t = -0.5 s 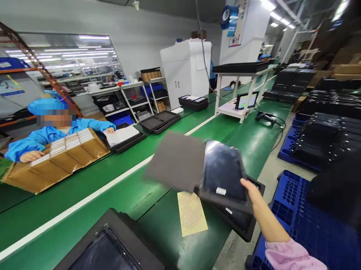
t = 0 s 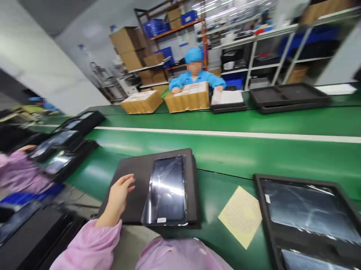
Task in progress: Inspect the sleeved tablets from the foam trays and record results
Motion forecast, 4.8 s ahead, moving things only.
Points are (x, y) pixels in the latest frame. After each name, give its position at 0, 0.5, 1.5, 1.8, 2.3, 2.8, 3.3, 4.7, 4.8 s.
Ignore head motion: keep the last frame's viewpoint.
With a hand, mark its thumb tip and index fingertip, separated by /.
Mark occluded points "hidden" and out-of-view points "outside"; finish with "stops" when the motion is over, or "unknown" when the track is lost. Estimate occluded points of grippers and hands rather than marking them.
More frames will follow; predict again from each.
black tablet in clear sleeve: (167, 190) (167, 190) (163, 183) (164, 187) (165, 194) (167, 189) (164, 187) (110, 206) (111, 206)
left hand: (134, 178)/(133, 177) (135, 194)/(139, 191) (141, 200)/(146, 200) (149, 184)/(147, 166) (147, 184)/(155, 168) (150, 170)/(152, 172) (150, 171)/(153, 169) (87, 221)/(108, 203) (89, 221)/(110, 201)

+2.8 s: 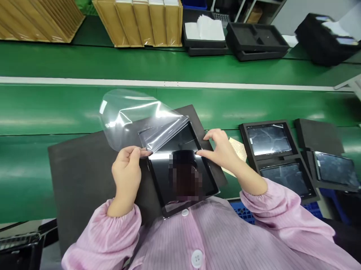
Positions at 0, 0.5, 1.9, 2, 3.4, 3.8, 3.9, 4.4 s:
black tablet in clear sleeve: (180, 165) (178, 164) hidden hidden hidden (199, 229) (201, 231) (204, 231)
right hand: (198, 148)/(206, 141) (196, 161)/(197, 157) outside/(243, 248) outside/(245, 247) unknown

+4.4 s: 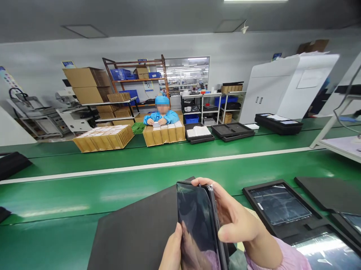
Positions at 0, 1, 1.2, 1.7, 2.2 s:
black tablet in clear sleeve: (200, 230) (189, 216) (182, 214) (189, 221) (188, 230)
left hand: (182, 221)/(191, 223) (169, 215)/(172, 217) (157, 213)/(159, 215) unknown
right hand: (223, 243)/(195, 187) (206, 201)/(197, 186) (206, 198)/(200, 190) (210, 209)/(203, 199) (213, 219)/(203, 204)

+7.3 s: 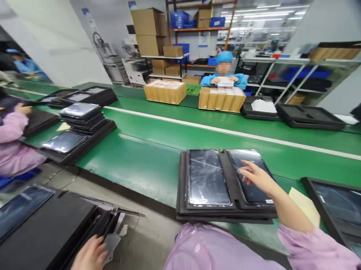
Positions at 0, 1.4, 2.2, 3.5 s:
black tablet in clear sleeve: (206, 177) (206, 177) (206, 162) (219, 156)
left hand: (117, 221)/(117, 222) (163, 162)/(162, 165) (196, 192)/(201, 193) (236, 165)/(231, 160)
right hand: (238, 169)/(236, 160) (238, 165)/(237, 166) (223, 189)/(217, 187) (283, 175)/(272, 174)

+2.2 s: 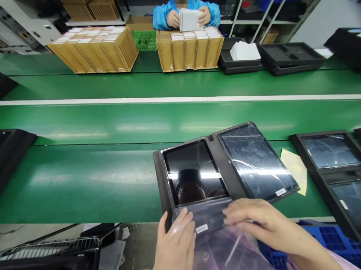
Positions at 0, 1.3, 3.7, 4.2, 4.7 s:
black tablet in clear sleeve: (195, 180) (212, 162) (193, 175) (251, 219) hidden
black tablet in clear sleeve: (255, 161) (248, 160) hidden (222, 189) (244, 239)
left hand: (190, 233)/(197, 226) (236, 163)/(226, 154) (186, 201)/(167, 180) (210, 255)/(185, 218) outside
right hand: (233, 226)/(222, 222) (293, 158)/(281, 160) unknown

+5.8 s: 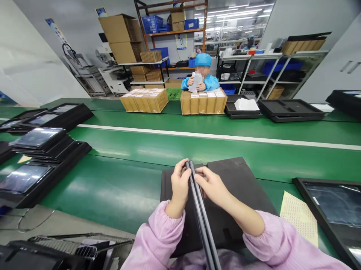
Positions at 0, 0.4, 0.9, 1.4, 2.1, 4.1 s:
black tablet in clear sleeve: (199, 218) (194, 209) (194, 196) (195, 208) (199, 215) (208, 194)
black tablet in clear sleeve: (205, 216) (199, 207) (198, 193) (200, 206) (204, 213) (214, 191)
left hand: (189, 169)/(188, 162) (189, 171)/(186, 166) (186, 169)/(186, 163) (191, 173)/(187, 166) (194, 179)/(188, 162) unknown
right hand: (193, 178)/(192, 175) (189, 172)/(187, 167) (189, 173)/(188, 170) (190, 173)/(188, 166) (193, 179)/(190, 164) (194, 158)/(191, 152)

